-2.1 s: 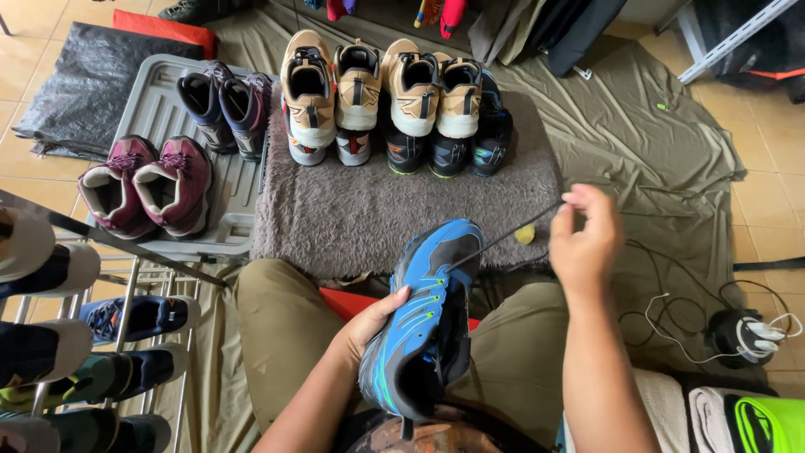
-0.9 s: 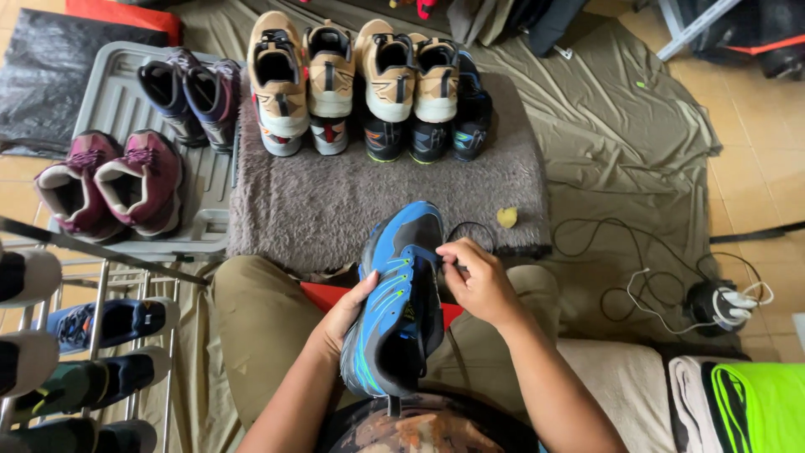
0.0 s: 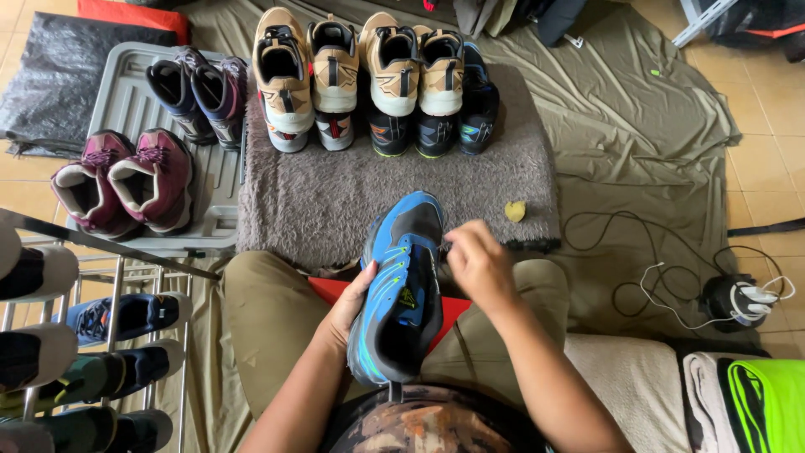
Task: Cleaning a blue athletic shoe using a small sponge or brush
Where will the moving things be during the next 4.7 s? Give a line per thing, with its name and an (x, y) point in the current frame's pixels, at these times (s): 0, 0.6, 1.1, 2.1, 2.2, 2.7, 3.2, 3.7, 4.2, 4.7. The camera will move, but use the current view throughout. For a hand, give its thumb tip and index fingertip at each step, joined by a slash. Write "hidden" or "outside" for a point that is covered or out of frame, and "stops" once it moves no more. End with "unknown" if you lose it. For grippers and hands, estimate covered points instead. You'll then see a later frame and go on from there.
blue athletic shoe: (396, 292) (390, 275) (396, 279) (433, 316) stops
black shoelace: (440, 258) (456, 337) (462, 316) (475, 267) (461, 287) (436, 261) (441, 281) (487, 263) (481, 321) (459, 300)
left hand: (377, 261)/(406, 279) (382, 241)/(409, 258) (375, 244)/(375, 253) (464, 280)/(470, 282) (462, 273)/(459, 276) (427, 244)/(436, 244) (374, 208)/(421, 217) (459, 263)/(461, 262) (500, 316)/(485, 331) (429, 303)/(434, 301)
right hand: (459, 240)/(447, 238) (414, 292)/(423, 278) (409, 237)/(419, 239) (486, 237)/(480, 221) (496, 232)/(493, 209) (448, 269)/(441, 254) (473, 288)/(474, 279) (512, 267)/(513, 262) (519, 337)/(438, 250) (491, 293)/(477, 286)

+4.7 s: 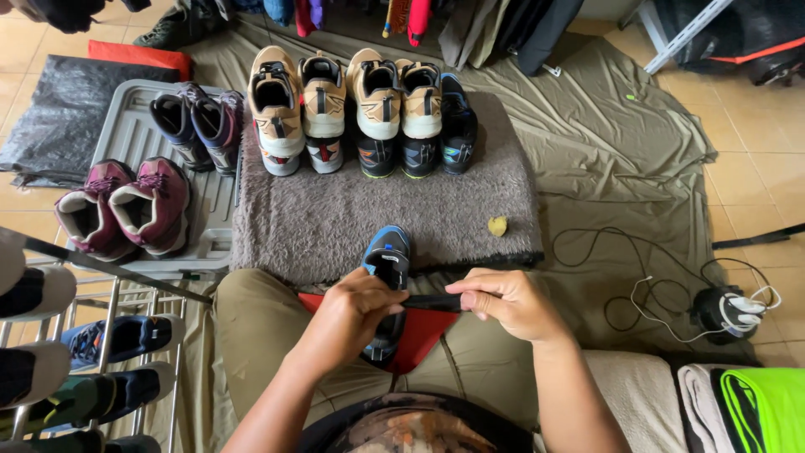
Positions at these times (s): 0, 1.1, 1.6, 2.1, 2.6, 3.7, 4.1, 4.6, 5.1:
black shoelace: (433, 302) (455, 287) (424, 278) (435, 259) (403, 270) (399, 274) (390, 278) (382, 272) (375, 266)
left hand: (403, 305)/(408, 303) (452, 318)/(453, 322) (402, 281)/(404, 278) (424, 256)/(423, 269) (383, 238)/(408, 237) (371, 257)/(376, 234) (362, 269)/(375, 257) (343, 273)/(363, 251) (377, 257)/(373, 244)
right hand: (463, 295)/(450, 289) (473, 318)/(434, 263) (452, 276)/(437, 271) (448, 258)/(442, 246) (411, 274)/(406, 267) (411, 289)/(404, 258) (399, 313)/(386, 292) (384, 300)/(379, 277) (398, 284)/(385, 280)

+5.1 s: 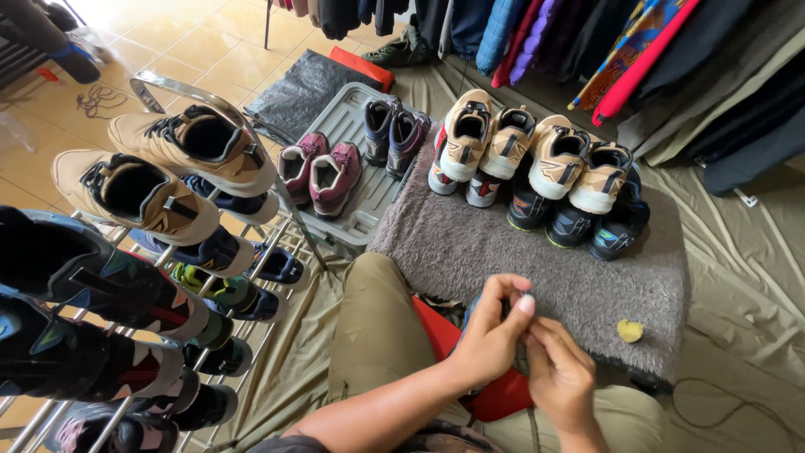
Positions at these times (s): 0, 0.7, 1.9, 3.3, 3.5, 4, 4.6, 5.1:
black shoelace: (521, 308) (538, 354) (540, 348) (547, 365) (545, 345) (542, 389) (515, 340) (532, 395)
left hand: (527, 301)/(527, 288) (528, 350)/(523, 345) (538, 336)/(531, 329) (543, 370)/(543, 364) (535, 355)/(536, 342) (526, 381)/(547, 367) (502, 344)/(501, 335) (529, 397)/(528, 392)
right hand: (535, 335)/(524, 325) (541, 367)/(539, 328) (534, 379)/(531, 379) (528, 367)/(517, 361) (528, 368)/(528, 332) (567, 347)/(559, 363) (503, 399)/(490, 390) (517, 353)/(515, 357)

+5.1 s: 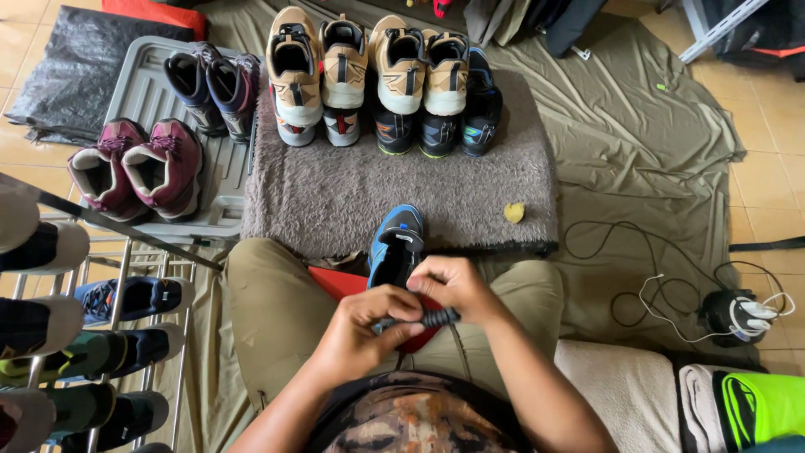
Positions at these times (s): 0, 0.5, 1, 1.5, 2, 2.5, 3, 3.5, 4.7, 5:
black shoelace: (430, 320) (408, 319) (400, 279) (425, 337) (411, 280) (409, 286) (414, 290) (415, 287) (411, 345) (417, 344)
left hand: (422, 328)/(419, 324) (415, 321)/(416, 313) (385, 292)/(387, 287) (411, 342)/(423, 330) (399, 295)/(401, 277) (397, 295)/(405, 282) (397, 299)/(401, 287) (398, 302)/(401, 287) (401, 322)/(397, 313) (405, 329)/(408, 318)
right hand: (410, 284)/(410, 288) (425, 322)/(430, 331) (408, 342)/(413, 348) (431, 290)/(429, 293) (418, 299)/(421, 297) (420, 289)/(420, 285) (409, 313)/(413, 313) (419, 300)/(421, 291) (407, 330)/(402, 332) (423, 301)/(418, 307)

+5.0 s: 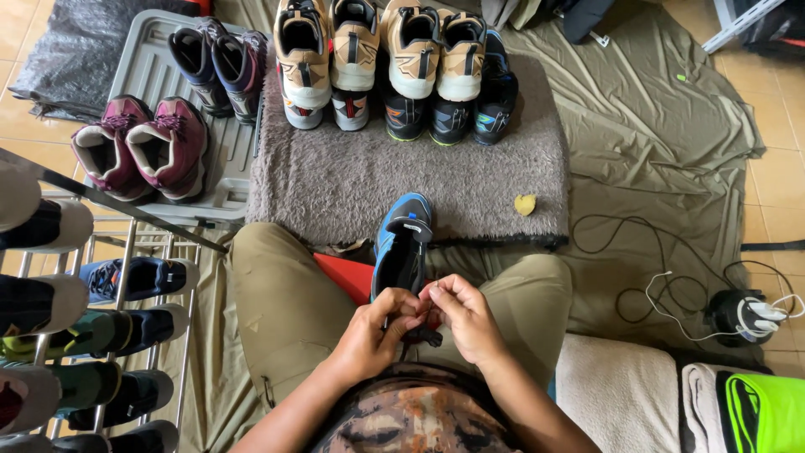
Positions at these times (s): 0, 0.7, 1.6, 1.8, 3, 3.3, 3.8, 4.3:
blue athletic shoe: (400, 255) (399, 260) (400, 254) (406, 252) (418, 281) (409, 287) (414, 283) (422, 284)
black shoelace: (425, 333) (401, 242) hidden hidden hidden hidden hidden hidden
small yellow sponge: (525, 204) (525, 204) (525, 204) (525, 204) (529, 217) (511, 216) (532, 214) (540, 225)
left hand: (413, 318)/(417, 308) (388, 249)/(373, 209) (407, 291)/(407, 284) (455, 290)/(410, 283) (394, 323)/(365, 325) (392, 334)/(371, 335) (399, 343)/(393, 333) (403, 343)/(397, 334)
right hand: (432, 291)/(427, 297) (399, 263)/(400, 255) (415, 283)/(404, 261) (462, 234)/(464, 225) (530, 236)/(549, 212) (516, 223)/(528, 205) (536, 223)/(568, 185) (540, 235)/(577, 195)

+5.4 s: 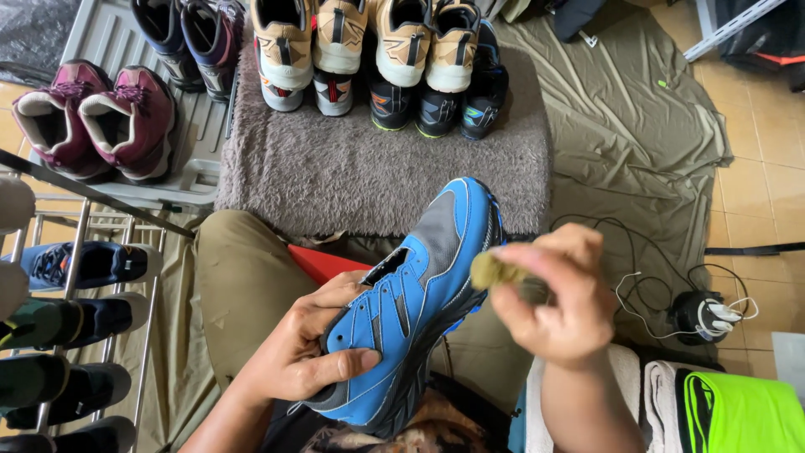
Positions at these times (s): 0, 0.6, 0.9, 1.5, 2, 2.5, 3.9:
blue athletic shoe: (400, 308) (407, 309) (398, 306) (390, 278) (394, 267) (392, 267) (382, 269)
small yellow sponge: (496, 269) (535, 213) (497, 256) (431, 336) (421, 335) (414, 319) (431, 360)
left hand: (376, 358)/(358, 348) (378, 363)/(370, 348) (371, 353)/(362, 338) (363, 324)/(364, 309) (372, 312)/(370, 300) (378, 299)/(374, 280) (372, 276)/(365, 284)
right hand: (496, 274)/(512, 250) (535, 226)/(574, 187) (497, 266)/(512, 233) (436, 343)/(427, 317) (431, 327)/(419, 312) (418, 317)/(423, 290) (436, 360)/(427, 325)

